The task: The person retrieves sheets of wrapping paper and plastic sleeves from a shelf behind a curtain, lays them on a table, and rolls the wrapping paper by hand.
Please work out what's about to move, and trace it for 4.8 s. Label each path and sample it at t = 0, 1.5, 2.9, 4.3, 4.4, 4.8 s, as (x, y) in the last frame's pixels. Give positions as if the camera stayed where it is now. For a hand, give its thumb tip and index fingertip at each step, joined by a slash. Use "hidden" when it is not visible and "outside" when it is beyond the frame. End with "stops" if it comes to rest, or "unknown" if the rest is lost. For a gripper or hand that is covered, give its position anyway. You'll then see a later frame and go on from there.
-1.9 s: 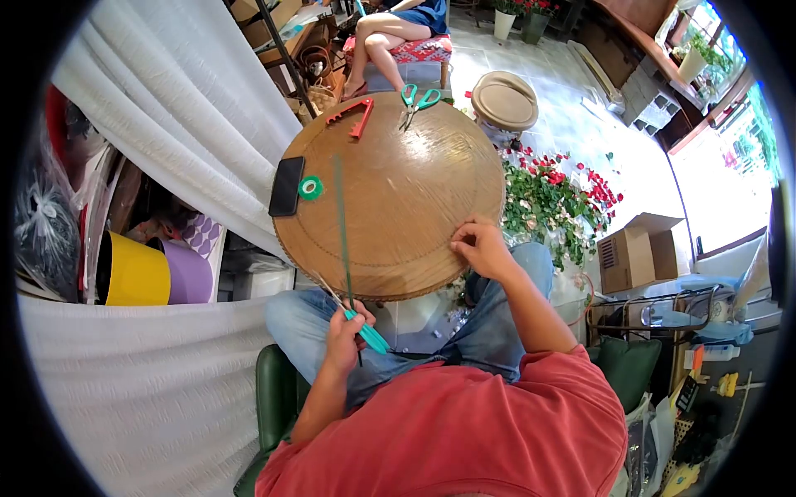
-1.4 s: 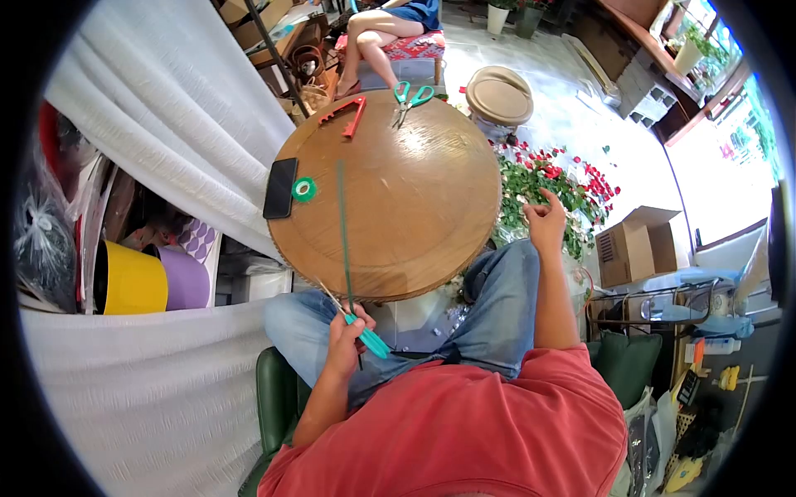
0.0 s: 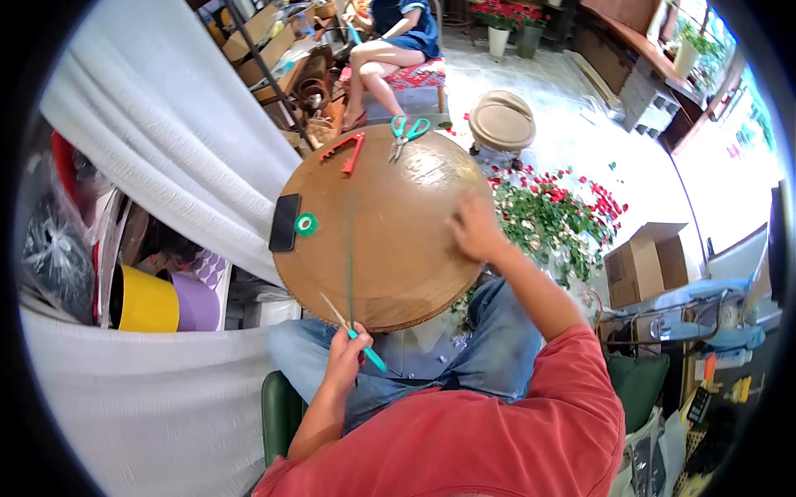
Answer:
teal-handled scissors: (356, 338) (379, 274) (324, 301) (452, 206) (451, 204) (457, 210)
teal-handled scissors: (404, 134) (404, 134) (402, 148) (461, 199) (459, 201) (465, 205)
bunch of green floral wires: (351, 267) (342, 239) stops
left hand: (365, 333)/(364, 334) (381, 293)/(371, 269) (338, 322)/(323, 295) (454, 222)/(445, 197) (452, 223)/(447, 197) (461, 223)/(457, 205)
right hand: (450, 222)/(461, 197) (379, 272)/(371, 264) (419, 154)/(423, 142) (472, 190)/(445, 194) (468, 191)/(440, 197) (470, 194)/(448, 200)

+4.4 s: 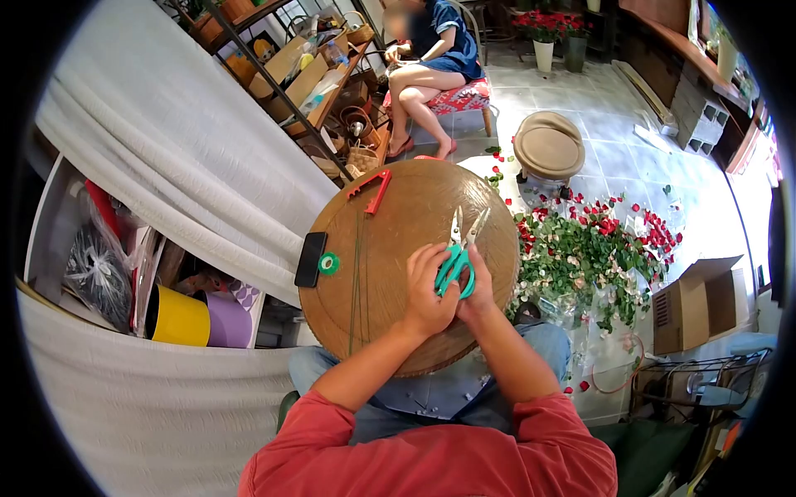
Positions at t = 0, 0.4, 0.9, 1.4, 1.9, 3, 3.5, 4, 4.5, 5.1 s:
teal-handled scissors: (456, 261) (462, 268) (474, 261) (489, 255) (576, 243) (562, 242) (506, 255) (482, 265) (499, 268) (500, 262)
teal-handled scissors: (461, 260) (467, 264) (482, 259) (495, 251) (582, 243) (567, 241) (512, 255) (487, 265) (503, 269) (502, 263)
bunch of green floral wires: (359, 286) (359, 286) (359, 286) (359, 286) (359, 286) (357, 278) (372, 281) (483, 274) (512, 269) (523, 271)
red thorn stripper: (373, 188) (373, 188) (378, 183) (472, 228) (573, 190) (555, 192) (495, 215) (466, 235) (480, 229) (481, 223)
left hand: (454, 283)/(449, 255) (461, 285)/(458, 264) (384, 198)/(372, 189) (454, 247)/(456, 235) (530, 239)/(525, 227) (363, 313)/(344, 304) (365, 317)/(355, 320) (465, 305)/(462, 294) (332, 261)/(313, 245) (300, 291)/(289, 288)
right hand: (480, 244)/(448, 250) (482, 247)/(456, 255) (484, 237)/(474, 237) (500, 237)/(493, 228) (601, 239)/(595, 220) (585, 235)/(578, 215) (528, 231)/(516, 229) (498, 238)/(487, 240) (510, 254)/(506, 240) (519, 248)/(510, 234)

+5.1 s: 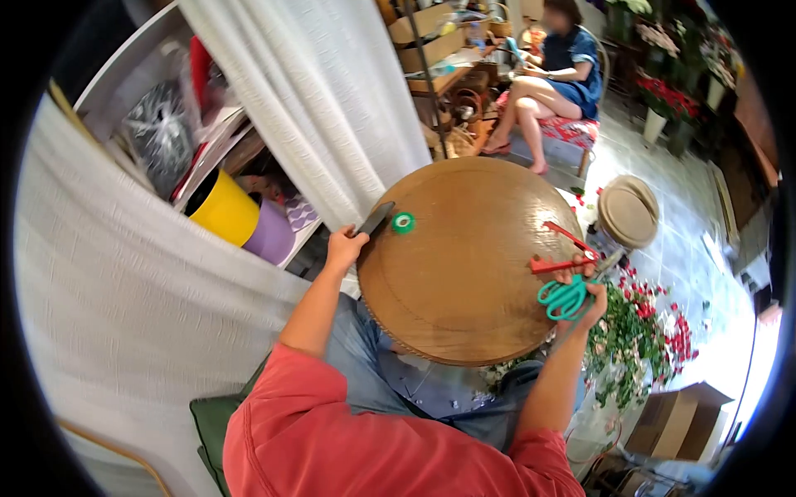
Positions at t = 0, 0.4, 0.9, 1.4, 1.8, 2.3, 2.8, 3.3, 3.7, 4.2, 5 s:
teal-handled scissors: (570, 293) (568, 295) (568, 294) (568, 294) (564, 295) (572, 303) (544, 313) (535, 306) (562, 272) (604, 276) (639, 295)
teal-handled scissors: (575, 294) (573, 296) (573, 296) (573, 294) (568, 296) (576, 303) (548, 313) (540, 307) (568, 272) (609, 278) (643, 298)
bunch of green floral wires: (582, 311) (587, 305) hidden hidden hidden (603, 318) (590, 312) (571, 303) (586, 285) (620, 305) (654, 325)
red thorn stripper: (567, 251) (561, 250) (560, 254) (558, 255) (552, 255) (560, 265) (530, 273) (522, 257) (553, 223) (604, 230) (651, 253)
black smartphone: (372, 221) (271, 261) (271, 377) (288, 389) (292, 385) (307, 378) (307, 374) (295, 354) hidden hidden hidden
green tape roll: (403, 222) (403, 222) (403, 222) (403, 222) (403, 222) (403, 222) (403, 222) (403, 222) (403, 222) (487, 322) (484, 319)
left hand: (363, 236)/(352, 228) (257, 278)/(276, 268) (255, 380)/(258, 378) (286, 377)/(286, 384) (295, 380)/(291, 383) (320, 391)/(301, 376) (315, 383)/(303, 362) (300, 356)/(293, 344) (390, 241)/(384, 219) (480, 343)/(499, 315) (530, 216)/(525, 193)
right hand: (591, 288)/(589, 273) (589, 289)/(586, 273) (589, 292)/(584, 272) (587, 288)/(583, 272) (584, 290)/(580, 272) (592, 295)/(574, 270) (562, 309)/(542, 270) (553, 296)/(546, 265) (584, 267)/(580, 248) (625, 273)/(622, 258) (659, 300)/(660, 286)

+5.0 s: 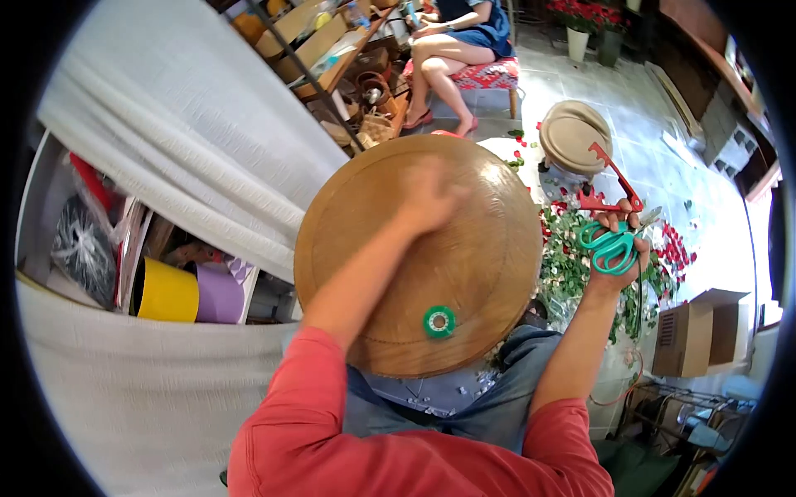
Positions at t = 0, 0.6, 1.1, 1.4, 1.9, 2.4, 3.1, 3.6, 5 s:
teal-handled scissors: (612, 244) (635, 251) (619, 245) (622, 250) (618, 247) (623, 249) (629, 249) (624, 243) (377, 314)
teal-handled scissors: (618, 246) (641, 253) (626, 248) (629, 253) (624, 250) (630, 252) (638, 252) (634, 246) (363, 323)
bunch of green floral wires: (639, 276) (663, 287) (648, 278) (651, 282) (643, 277) (652, 277) (659, 275) (653, 275) (332, 343)
red thorn stripper: (613, 190) (642, 198) (622, 201) (626, 207) (615, 204) (635, 207) (654, 209) (660, 203) (261, 297)
green tape roll: (439, 322) (439, 322) (417, 304) (314, 230) stops
left hand: (457, 191)/(443, 165) (524, 283)/(542, 255) (421, 316)/(427, 289) (321, 231)/(304, 215) (509, 428)/(545, 396) (525, 356)/(546, 324) (527, 285)/(540, 265) (533, 236)/(543, 222) (335, 285)/(311, 252)
right hand: (638, 243)/(635, 226) (657, 256)/(656, 237) (643, 248)/(640, 229) (646, 250)/(644, 233) (640, 251)/(638, 231) (646, 249)/(644, 234) (650, 247)/(651, 235) (647, 242)/(647, 228) (363, 298)/(360, 295)

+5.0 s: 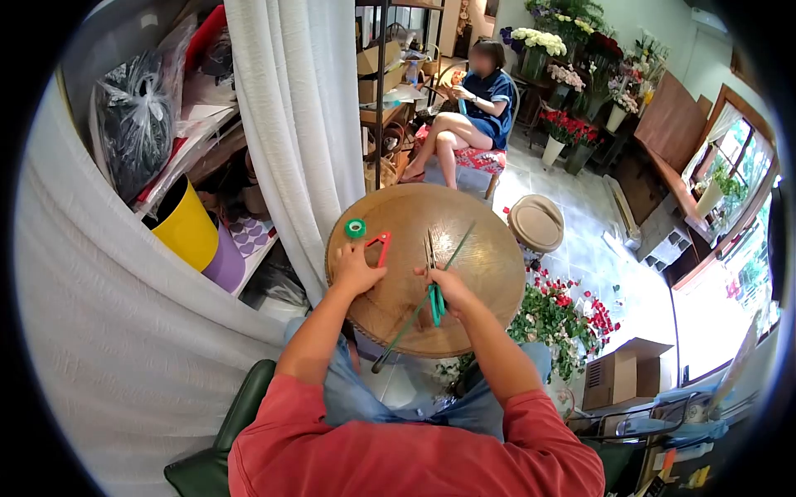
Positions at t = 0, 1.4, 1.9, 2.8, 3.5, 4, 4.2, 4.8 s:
teal-handled scissors: (435, 292) (402, 270) (371, 248) (387, 211) stops
teal-handled scissors: (439, 290) (408, 271) (376, 247) (389, 209) stops
bunch of green floral wires: (425, 296) (361, 238) stops
white textured curtain: (124, 323) (124, 323) (124, 323) (124, 323) (124, 323) (52, 353) hidden hidden
left hand: (385, 271)/(367, 241) (333, 248)/(339, 239) (372, 265)/(375, 239) (383, 230)/(373, 206) (251, 301)/(233, 281) (174, 362)/(155, 359) (146, 389)/(129, 391) (139, 427)/(119, 432)
right hand: (427, 278)/(423, 276) (384, 247)/(400, 255) (371, 231)/(369, 236) (537, 337)/(540, 335) (520, 341)/(529, 339) (522, 338)/(530, 338) stops

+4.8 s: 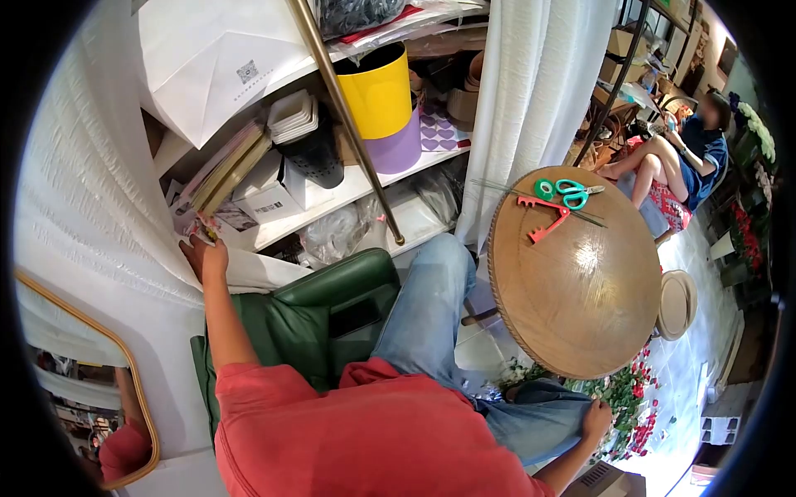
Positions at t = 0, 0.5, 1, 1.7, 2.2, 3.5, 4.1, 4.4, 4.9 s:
white textured curtain: (93, 186) (80, 189) (72, 204) (66, 169) (154, 96) stops
clear plastic sleeves: (398, 27) (398, 27) (398, 27) (398, 27) (398, 27) (398, 27) (419, 20) (411, 17) (406, 12)
left hand: (215, 239)/(190, 234) (204, 234)/(173, 229) (187, 254)/(163, 250) (203, 266)/(189, 263) (292, 231)/(287, 220) (552, 57)/(544, 39) (444, 17)/(449, 12) (436, 31)/(442, 26) (437, 19)/(438, 16)
right hand: (599, 400)/(598, 406) (599, 398)/(597, 406) (599, 401)/(598, 407) (568, 398)/(584, 400) (585, 401)/(599, 407) (587, 407)/(598, 404) (582, 411)/(595, 406) (598, 403)/(602, 403) (598, 401)/(601, 402)

